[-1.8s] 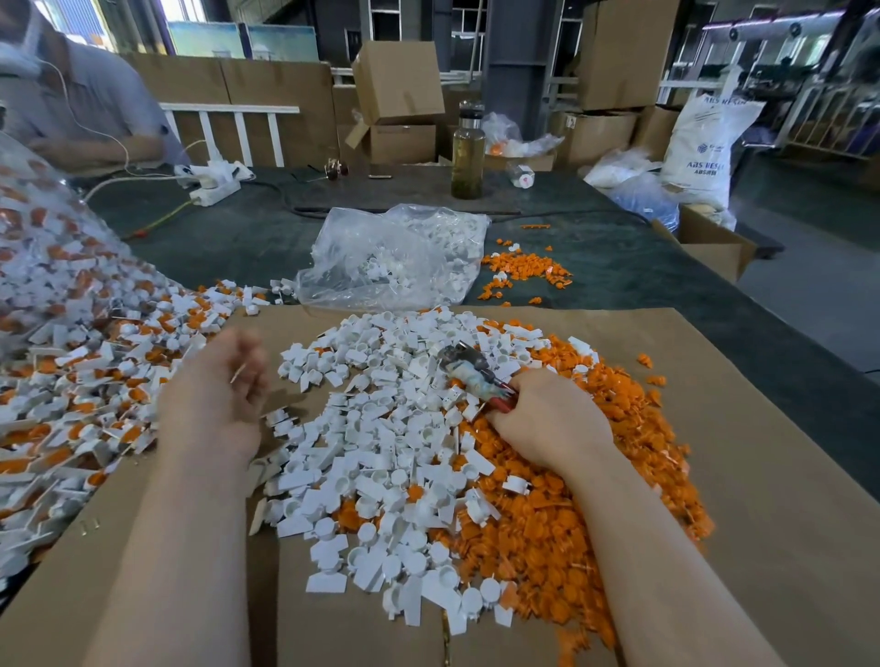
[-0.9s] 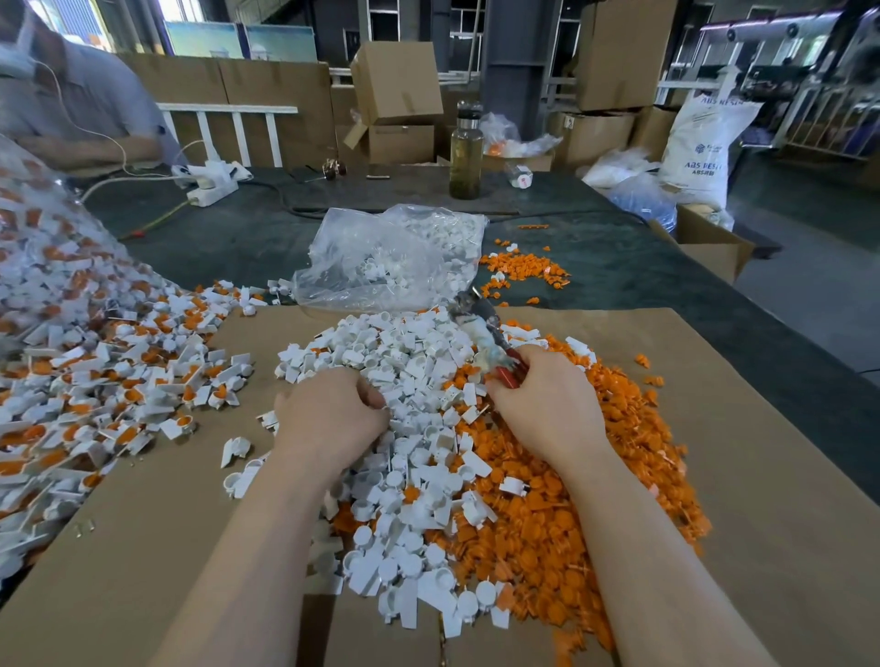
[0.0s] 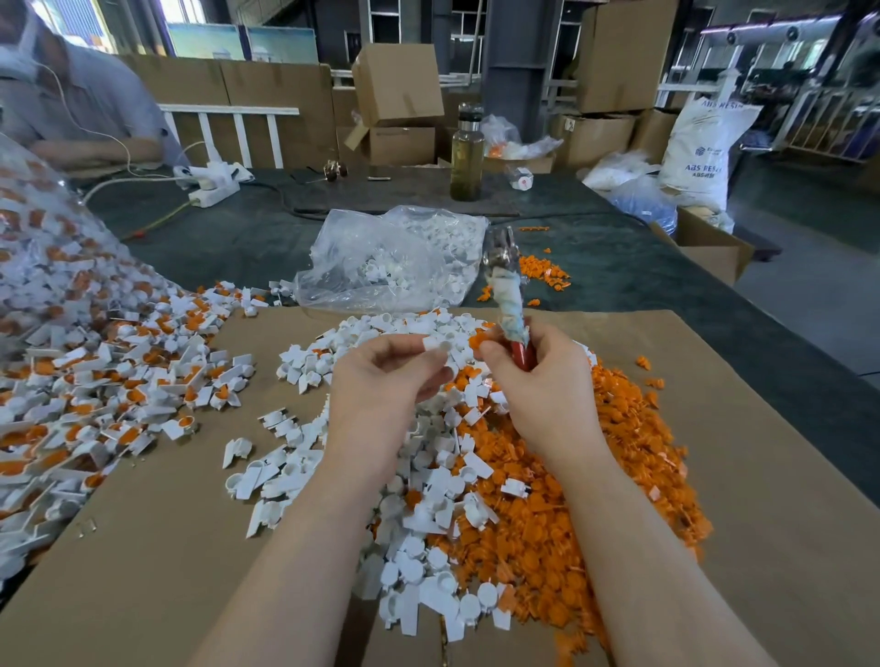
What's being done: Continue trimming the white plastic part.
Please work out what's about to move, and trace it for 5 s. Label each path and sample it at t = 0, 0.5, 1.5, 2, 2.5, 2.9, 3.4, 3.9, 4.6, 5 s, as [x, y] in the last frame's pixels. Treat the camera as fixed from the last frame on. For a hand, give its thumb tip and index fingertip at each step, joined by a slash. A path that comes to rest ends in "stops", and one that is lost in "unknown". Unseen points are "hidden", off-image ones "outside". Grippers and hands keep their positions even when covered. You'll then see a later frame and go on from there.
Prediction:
pliers with taped red handles: [507, 296] [491, 300] [484, 302] [470, 308] [481, 314] [463, 346] [447, 355] [463, 344] [493, 363] [478, 386]
small white plastic part: [436, 344] [448, 347] [452, 341] [446, 344] [429, 335] [402, 324] [395, 323] [312, 328] hidden hidden
small orange plastic cap: [478, 341] [463, 341] [465, 339] [457, 342] [436, 332] [412, 321] [407, 321] [312, 321] hidden hidden
left hand: [445, 348]/[433, 345] [456, 350]/[444, 348] [461, 346]/[453, 347] [451, 341]/[445, 349] [425, 332]/[425, 339] [404, 323]/[406, 330] [397, 323]/[401, 331] [315, 328]/[322, 325] [207, 354]/[202, 344] [336, 385]/[317, 381]
right hand: [483, 337]/[489, 341] [467, 340]/[476, 340] [466, 340]/[470, 340] [463, 349]/[465, 342] [466, 369]/[462, 364] [459, 405]/[463, 396] [467, 411]/[452, 412] [471, 387]/[469, 389] [502, 390]/[519, 405] [485, 409]/[506, 413]

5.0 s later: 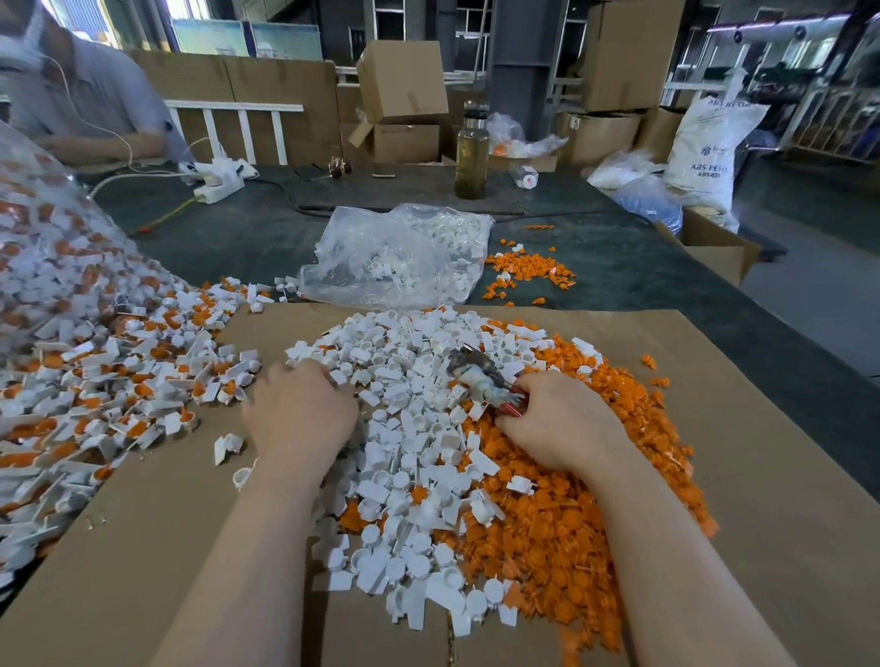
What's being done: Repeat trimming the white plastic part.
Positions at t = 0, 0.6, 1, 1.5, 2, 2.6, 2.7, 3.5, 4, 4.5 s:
pliers with taped red handles: [484, 384] [473, 379] [461, 374] [490, 330] [511, 306] [507, 308] [502, 311] [508, 304] [631, 307] [682, 346]
small white plastic part: hidden hidden hidden [400, 349] [449, 365] [449, 357] [449, 359] [454, 359] [442, 355] [434, 351]
small orange plastic cap: hidden hidden hidden hidden [477, 365] [479, 362] [478, 355] [470, 346] hidden hidden
left hand: [342, 381]/[323, 377] [371, 388]/[355, 392] [376, 383]/[367, 373] [406, 354]/[408, 334] [466, 366]/[460, 365] [453, 364]/[446, 362] [456, 364]/[447, 365] [463, 362]/[447, 342] [453, 360]/[447, 340] [440, 358]/[434, 345]
right hand: [491, 406]/[511, 410] [476, 398]/[502, 406] [467, 391]/[483, 393] [479, 373]/[490, 365] [493, 359]/[498, 344] [482, 349]/[487, 346] [477, 352]/[482, 348] [475, 340]/[481, 340] [626, 342]/[640, 329] [667, 386]/[680, 384]

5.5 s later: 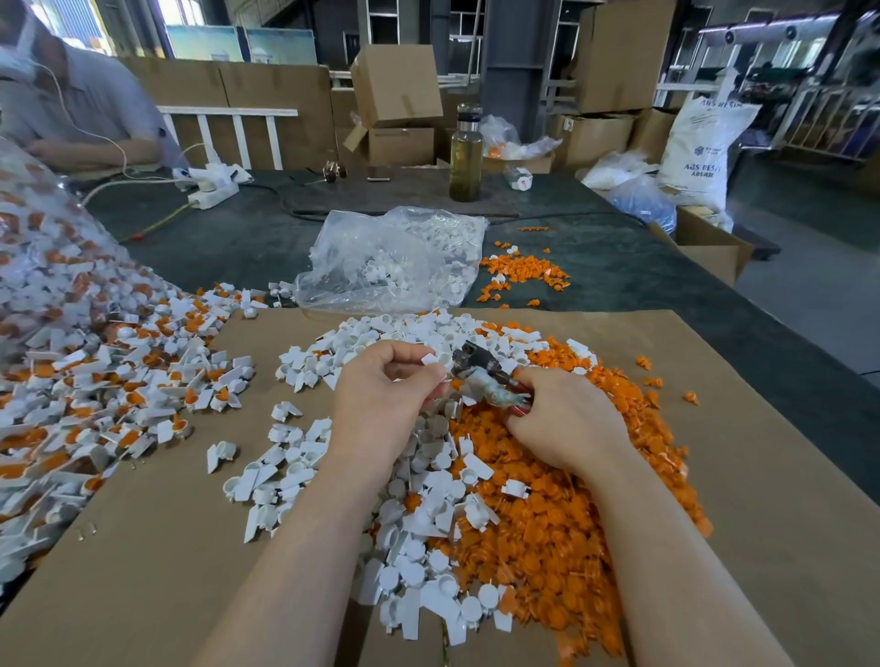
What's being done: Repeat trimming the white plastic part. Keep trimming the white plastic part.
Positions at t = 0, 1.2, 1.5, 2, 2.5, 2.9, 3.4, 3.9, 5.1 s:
pliers with taped red handles: [487, 382] [483, 323] [476, 325] [511, 303] [489, 313] [474, 316] [483, 335] [472, 356] [468, 357]
small white plastic part: [433, 359] [455, 371] [460, 368] [451, 359] [453, 348] [451, 350] [420, 338] [415, 332] [410, 331]
small orange plastic cap: hidden [463, 371] [471, 362] [469, 351] [466, 345] [462, 349] [433, 337] [426, 332] [423, 331]
left hand: [440, 366]/[431, 354] [464, 365]/[472, 361] [463, 370]/[474, 362] [465, 370]/[448, 357] [462, 356]/[450, 342] [460, 352]/[455, 342] [427, 338]/[425, 334] [421, 333]/[416, 328] [417, 332]/[415, 327]
right hand: [506, 404]/[508, 396] [467, 364]/[469, 356] [460, 361]/[472, 357] [480, 343]/[480, 346] [473, 351]/[485, 349] [466, 355]/[473, 348] [472, 388]/[477, 380] [465, 407]/[468, 393] [461, 409]/[458, 392]

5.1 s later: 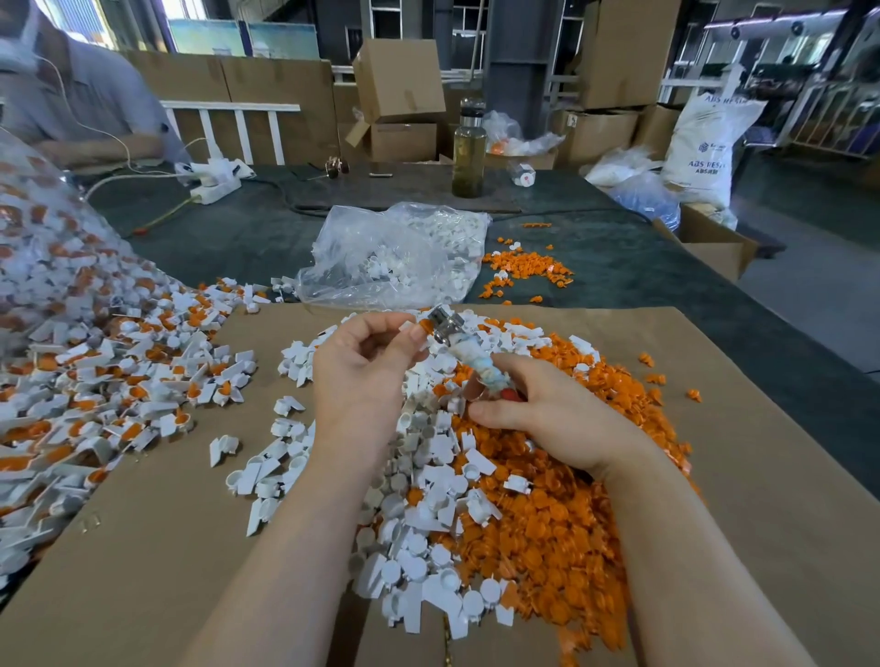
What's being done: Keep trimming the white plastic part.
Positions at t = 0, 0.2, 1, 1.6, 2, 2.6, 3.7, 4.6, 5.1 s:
pliers with taped red handles: [470, 352] [469, 358] [479, 343] [505, 337] [501, 367] [482, 382] [475, 325] [619, 331] [640, 327]
small white plastic part: [413, 326] [414, 328] [300, 325] hidden hidden hidden hidden hidden hidden
small orange plastic cap: [425, 326] [425, 327] [292, 319] hidden hidden hidden hidden hidden hidden
small white plastic part: hidden hidden hidden hidden hidden [386, 349] [451, 356] [433, 351] [423, 349]
left hand: [419, 327]/[417, 322] [419, 329]/[417, 322] [295, 327]/[298, 326] [253, 342]/[248, 327] [277, 402]/[284, 404] [395, 347]/[398, 338] [461, 361]/[447, 366] [442, 354]/[433, 347] [433, 353]/[424, 347]
right hand: [463, 404]/[460, 387] [463, 411]/[463, 402] [482, 384]/[491, 388] [511, 374]/[525, 381] [512, 394]/[522, 396] [497, 406]/[509, 398] [465, 363]/[476, 368] [618, 373]/[632, 382] [628, 370]/[641, 380]

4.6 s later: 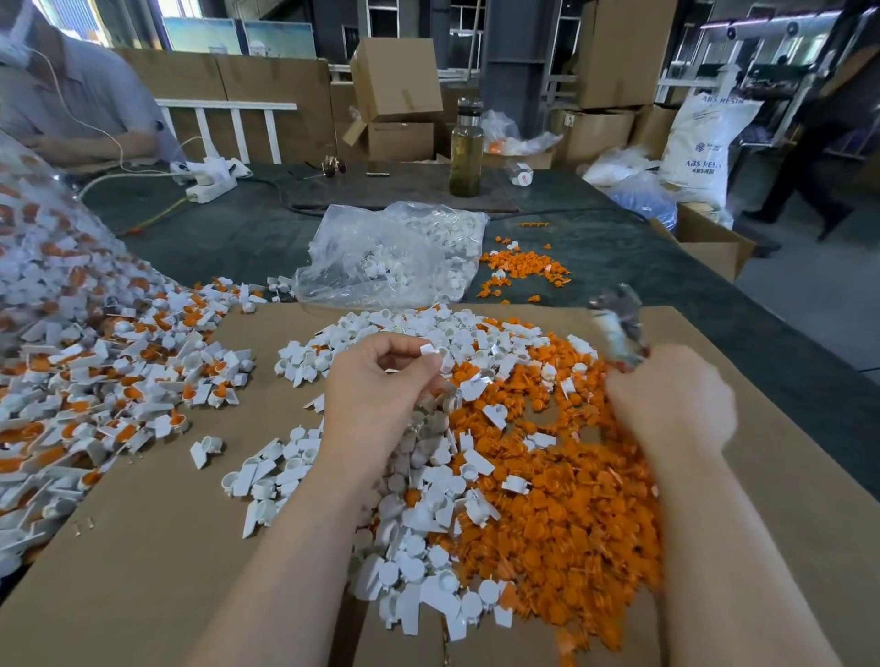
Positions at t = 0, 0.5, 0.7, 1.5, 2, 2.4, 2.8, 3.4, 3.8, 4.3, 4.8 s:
pliers with taped red handles: [617, 330] [638, 326] [535, 354] [487, 385] [492, 318] [503, 300] [488, 310] [482, 310] [465, 313] [480, 313] [466, 350]
small white plastic part: [430, 351] [421, 348] [421, 348] [423, 351] [434, 353] [444, 354] [447, 347] [450, 344] [440, 343] [432, 337] [409, 323]
small orange plastic cap: hidden hidden hidden hidden hidden [459, 349] [460, 343] [463, 341] [451, 347] [443, 336] [420, 323]
left hand: [440, 354]/[431, 347] [431, 352]/[422, 346] [430, 351]/[421, 347] [431, 354]/[422, 351] [441, 363]/[432, 363] [453, 364]/[443, 360] [453, 355]/[449, 354] [459, 346]/[451, 346] [448, 339]/[442, 348] [436, 336]/[431, 338] [413, 324]/[413, 325]
right hand: [617, 372]/[630, 381] [626, 369]/[639, 379] [535, 393]/[547, 399] [515, 407]/[514, 396] [484, 353]/[484, 356] [470, 340]/[473, 331] [467, 345]/[477, 335] [467, 352]/[477, 346] [461, 357]/[464, 345] [467, 351]/[466, 340] [458, 396]/[473, 391]

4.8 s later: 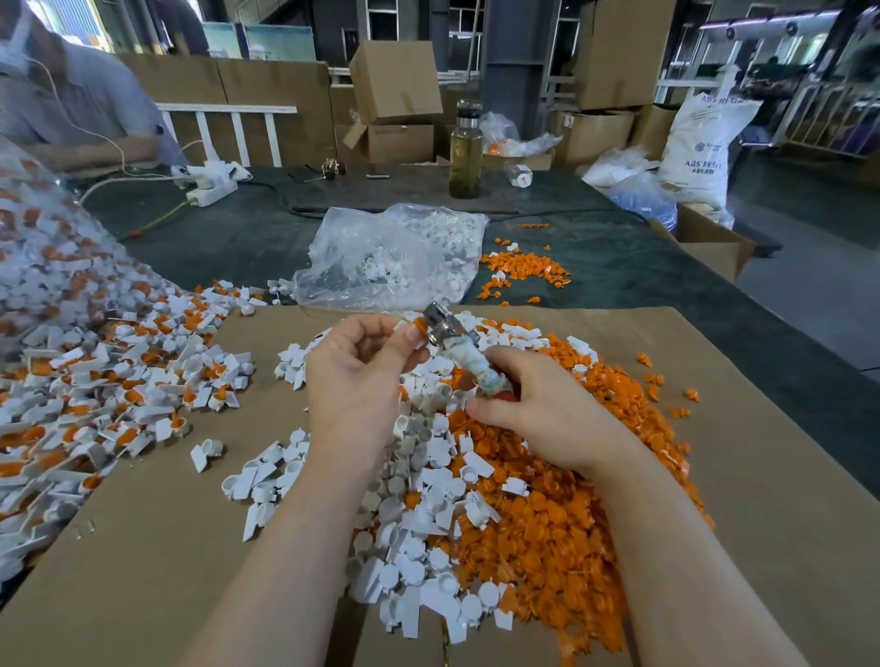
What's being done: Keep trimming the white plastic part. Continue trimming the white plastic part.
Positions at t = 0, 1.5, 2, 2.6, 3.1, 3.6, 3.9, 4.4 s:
pliers with taped red handles: [465, 352] [516, 348] [511, 364] [510, 358] [506, 333] [502, 314] [501, 306] [501, 305]
small white plastic part: hidden hidden hidden hidden hidden [389, 351] [439, 353] [451, 352]
left hand: [413, 327]/[412, 328] [196, 365]/[196, 351] [325, 388]/[327, 371] [324, 408]/[331, 401] [346, 401]/[342, 390] [401, 352]/[388, 346] [448, 361]/[436, 351] [465, 356]/[449, 348]
right hand: [457, 398]/[473, 393] [524, 379]/[536, 389] [527, 395]/[541, 381] [517, 387]/[531, 383] [507, 368]/[513, 376] [485, 354]/[483, 347] [469, 345]/[475, 340] [466, 336]/[473, 332]

